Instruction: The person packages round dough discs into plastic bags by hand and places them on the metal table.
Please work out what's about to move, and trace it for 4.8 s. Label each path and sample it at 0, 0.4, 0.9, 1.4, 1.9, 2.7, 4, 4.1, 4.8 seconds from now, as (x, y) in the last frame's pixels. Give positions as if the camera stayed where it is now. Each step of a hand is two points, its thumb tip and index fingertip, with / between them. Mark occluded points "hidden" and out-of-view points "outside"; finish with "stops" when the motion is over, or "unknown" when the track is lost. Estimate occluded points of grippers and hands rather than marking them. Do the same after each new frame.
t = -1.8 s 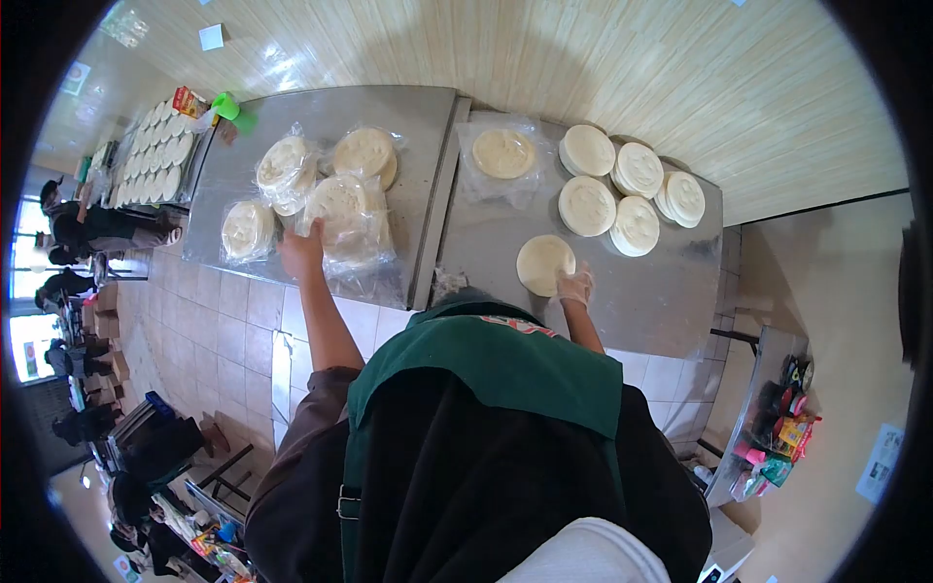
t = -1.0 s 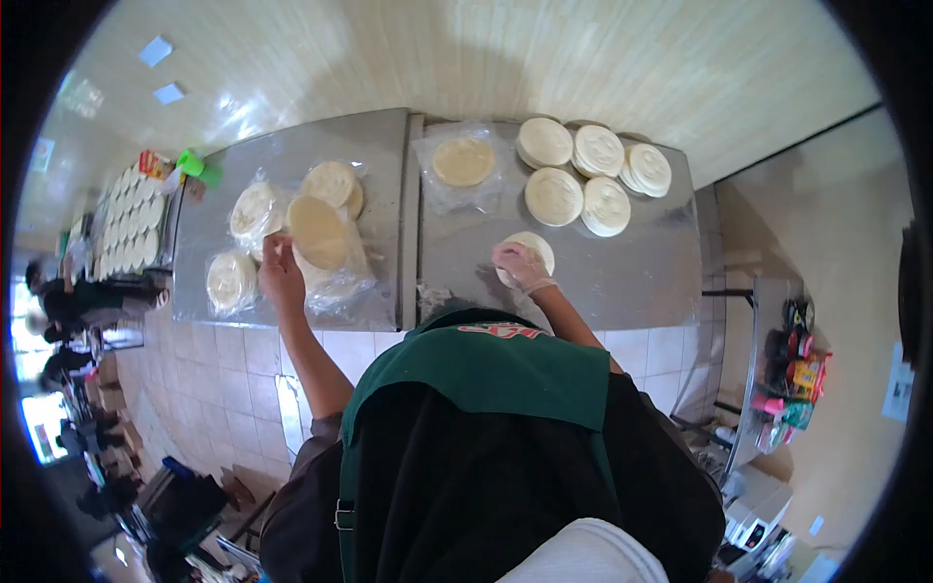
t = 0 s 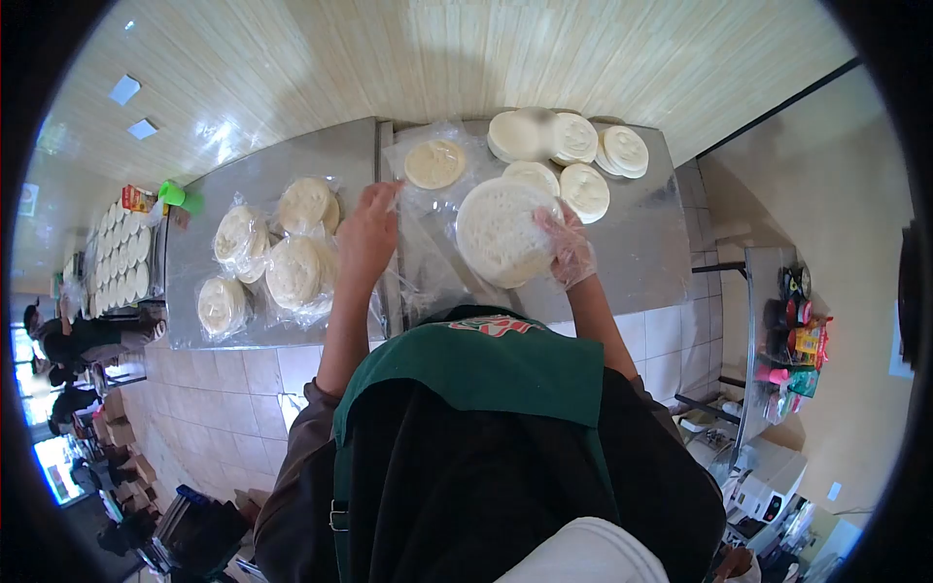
round dough disc: (507, 230) (493, 225) (483, 240) (506, 219) (520, 209) (524, 227) (509, 223) (550, 210) (478, 226)
clear plastic bag: (499, 233) (487, 228) (483, 240) (506, 224) (520, 214) (519, 230) (509, 226) (550, 213) (470, 232)
left hand: (401, 205)/(399, 192) (453, 218)/(437, 215) (446, 205)/(430, 218) (421, 195)/(406, 188) (430, 210)/(429, 214) (453, 230)/(451, 235) (430, 238)/(417, 232) (396, 235)/(380, 234) (397, 215)/(418, 215)
right hand: (537, 212)/(538, 196) (529, 193)/(523, 192) (526, 192)/(515, 205) (567, 186)/(547, 191) (580, 183)/(560, 187) (569, 179)/(564, 183) (524, 224)/(541, 202) (555, 213)/(572, 193) (510, 212)/(513, 200)

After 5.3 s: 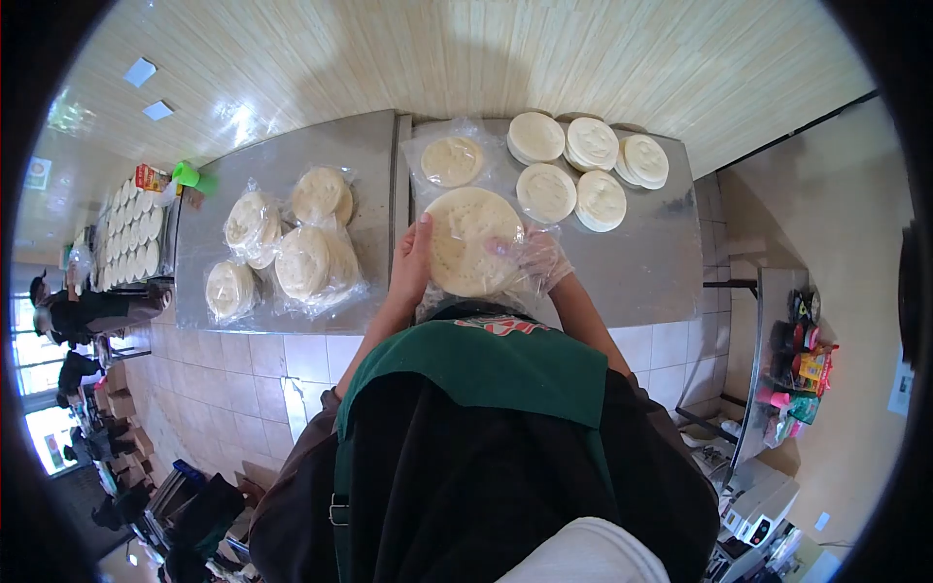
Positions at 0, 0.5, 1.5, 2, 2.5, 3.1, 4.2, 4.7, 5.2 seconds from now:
round dough disc: (472, 240) (540, 219) (517, 262) stops
round dough disc: (303, 262) (303, 262) (303, 262) (305, 262) (343, 216) (489, 193) (496, 253) (518, 239) (524, 239)
clear plastic bag: (472, 258) (409, 232) (366, 276) (317, 293) (331, 310) (392, 272) (430, 297) (440, 285) (449, 287)
clear plastic bag: (309, 267) (309, 267) (309, 267) (311, 266) (344, 220) (483, 188) (497, 253) (515, 239) (522, 239)
left hand: (422, 215)/(450, 221) (349, 235)/(370, 234) (306, 258)/(307, 246) (278, 288)/(277, 293) (316, 257)/(320, 247) (352, 217)/(356, 213) (459, 204)/(456, 210) (457, 220)/(449, 220) (472, 214)/(459, 216)
right hand: (490, 244)/(489, 226) (544, 236)/(541, 231) (764, 294)/(749, 257) (544, 240)/(527, 240) (456, 196)/(436, 210) (518, 200)/(514, 173) (555, 205)/(540, 215) (576, 193)/(563, 197) (575, 190)/(568, 195)

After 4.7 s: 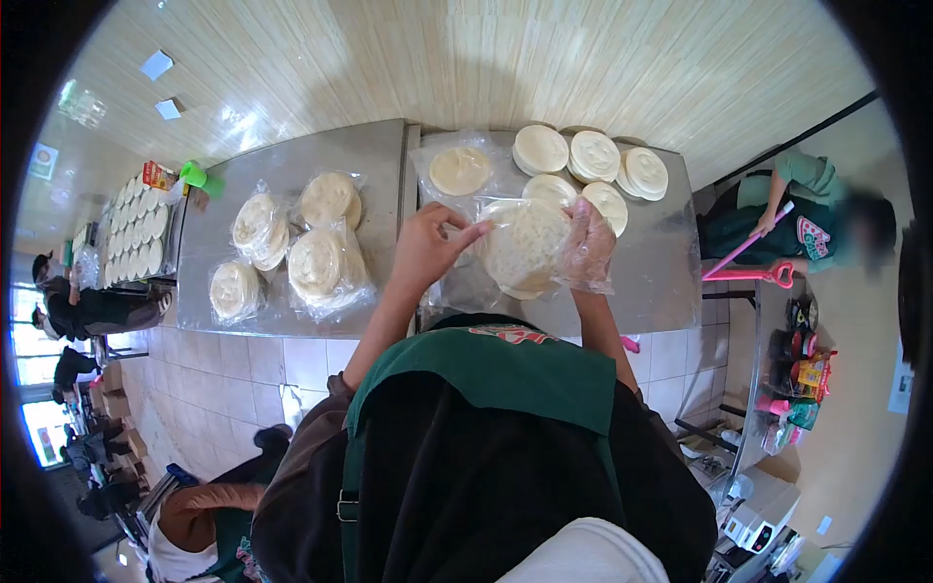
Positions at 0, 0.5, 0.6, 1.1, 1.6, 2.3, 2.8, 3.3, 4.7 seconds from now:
round dough disc: (528, 245) (534, 245) (532, 239) (546, 239) (479, 256) (543, 232) (478, 250) (532, 258) (527, 263)
clear plastic bag: (452, 287) (461, 289) (457, 287) (454, 286) (472, 306) (428, 281) hidden hidden hidden
clear plastic bag: (525, 245) (531, 244) (532, 240) (542, 238) (485, 286) (543, 235) (455, 255) (425, 251) (307, 396)
left hand: (470, 225)/(462, 226) (485, 220)/(471, 222) (479, 219)/(469, 220) (480, 233)/(466, 238) (512, 262)/(499, 266) (434, 239)/(429, 226) (402, 215)/(423, 224) (361, 222)/(378, 227) (282, 381)/(282, 379)
right hand: (583, 202)/(570, 206) (581, 199)/(575, 204) (577, 200)/(575, 205) (594, 194)/(587, 196) (498, 259)/(500, 245) (578, 235)/(582, 213) (500, 264)/(498, 249) (542, 269)/(552, 272) (329, 424)/(336, 418)

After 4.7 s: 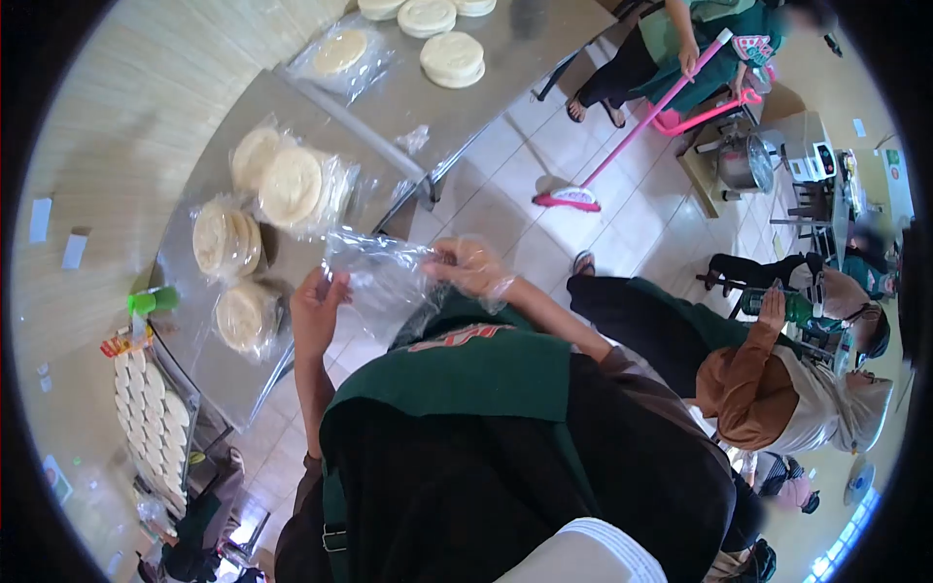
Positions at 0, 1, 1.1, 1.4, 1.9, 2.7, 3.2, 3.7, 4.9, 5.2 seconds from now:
clear plastic bag: (382, 277) (476, 327) (474, 334) (452, 330) (379, 336) (353, 372) (304, 394) (274, 418) (432, 283) (397, 285)
left hand: (344, 276)/(343, 281) (441, 331)/(441, 330) (436, 339)/(442, 340) (409, 351)/(424, 336) (349, 361)/(343, 345) (318, 379)/(311, 367) (267, 410)/(261, 398) (255, 432)/(248, 419) (418, 293)/(426, 279) (373, 300)/(380, 286)
right hand: (428, 271)/(428, 266) (466, 316)/(460, 305) (461, 315)/(456, 308) (462, 292)/(463, 280) (521, 206)/(525, 189) (508, 230)/(511, 210) (457, 273)/(461, 259) (483, 243)/(499, 244) (521, 248)/(524, 242) (508, 272)/(512, 264)

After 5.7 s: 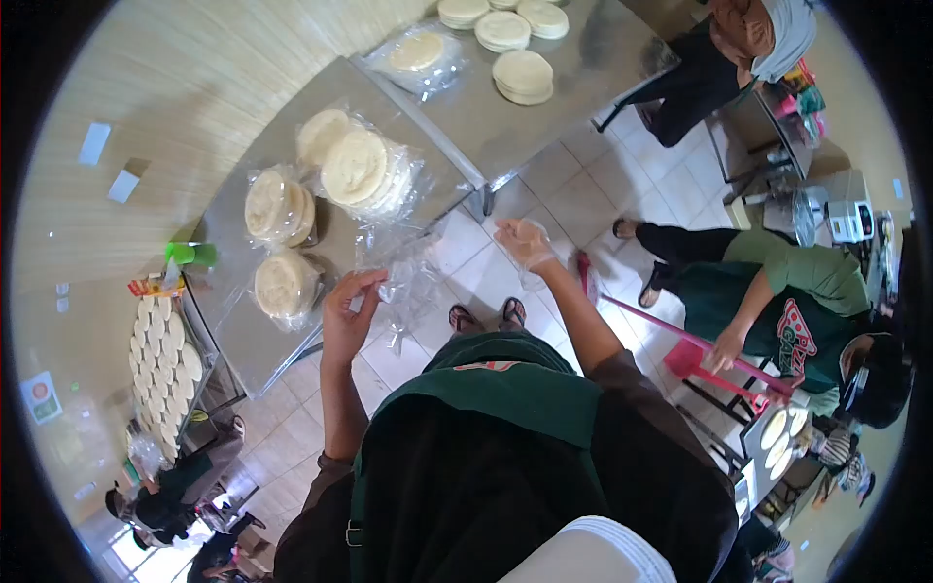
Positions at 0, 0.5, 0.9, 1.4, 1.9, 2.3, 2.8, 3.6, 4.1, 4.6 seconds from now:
round dough disc: (354, 166) (355, 165) (368, 185) (441, 272) (490, 301) (476, 368) (418, 446) (479, 444) (502, 418) (401, 422)
clear plastic bag: (405, 284) (382, 320) (373, 325) (437, 329) (452, 343) (427, 357) (383, 414) (409, 428) (388, 421) (356, 395)
clear plastic bag: (360, 171) (360, 168) (373, 192) (445, 276) (491, 304) (476, 372) (420, 446) (479, 446) (505, 415) (401, 423)
left hand: (375, 288)/(382, 275) (346, 331)/(348, 320) (339, 330)/(341, 315) (392, 305)/(396, 298) (434, 318)/(444, 312) (413, 347)/(423, 338) (358, 410)/(371, 400) (372, 438)/(380, 426) (342, 425)/(352, 414) (310, 389)/(322, 377)
right hand: (495, 236)/(500, 226) (391, 149)/(403, 152) (384, 174)/(386, 178) (506, 286)/(489, 278) (548, 314)/(536, 313) (527, 397)/(515, 389) (454, 474)/(444, 466) (523, 457)/(515, 451) (547, 433)/(544, 425) (448, 439)/(445, 435)

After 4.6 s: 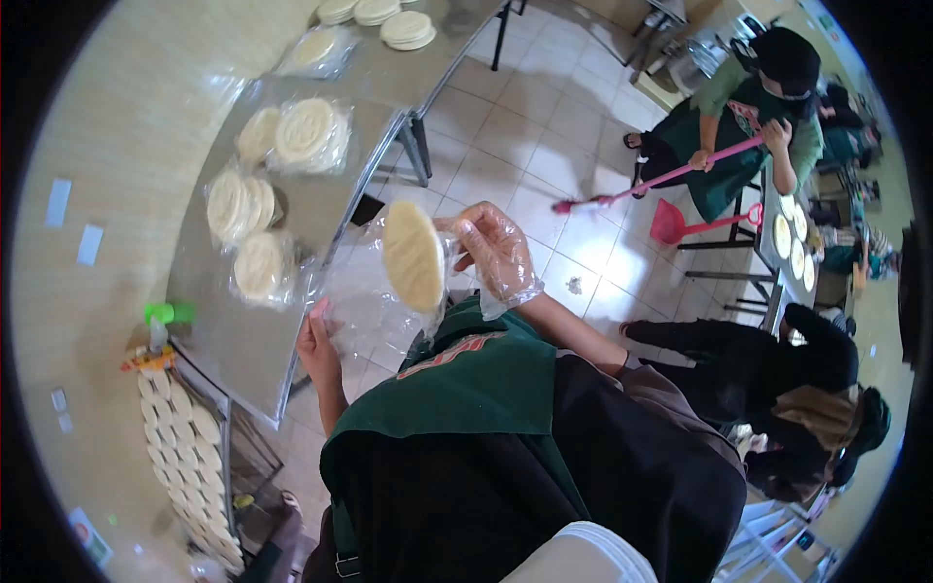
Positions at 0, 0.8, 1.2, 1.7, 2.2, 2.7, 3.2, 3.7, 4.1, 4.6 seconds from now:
round dough disc: (413, 257) (490, 24) outside outside outside outside outside outside outside outside
clear plastic bag: (364, 306) (485, 77) (464, 16) outside outside outside outside outside outside outside
clear plastic bag: (414, 261) (491, 24) outside outside outside outside outside outside outside outside
left hand: (313, 315)/(324, 304) (431, 41)/(465, 43) outside/(441, 3) outside outside outside outside outside outside outside
right hand: (464, 221)/(460, 227) (508, 58)/(494, 48) outside outside outside outside outside outside outside outside

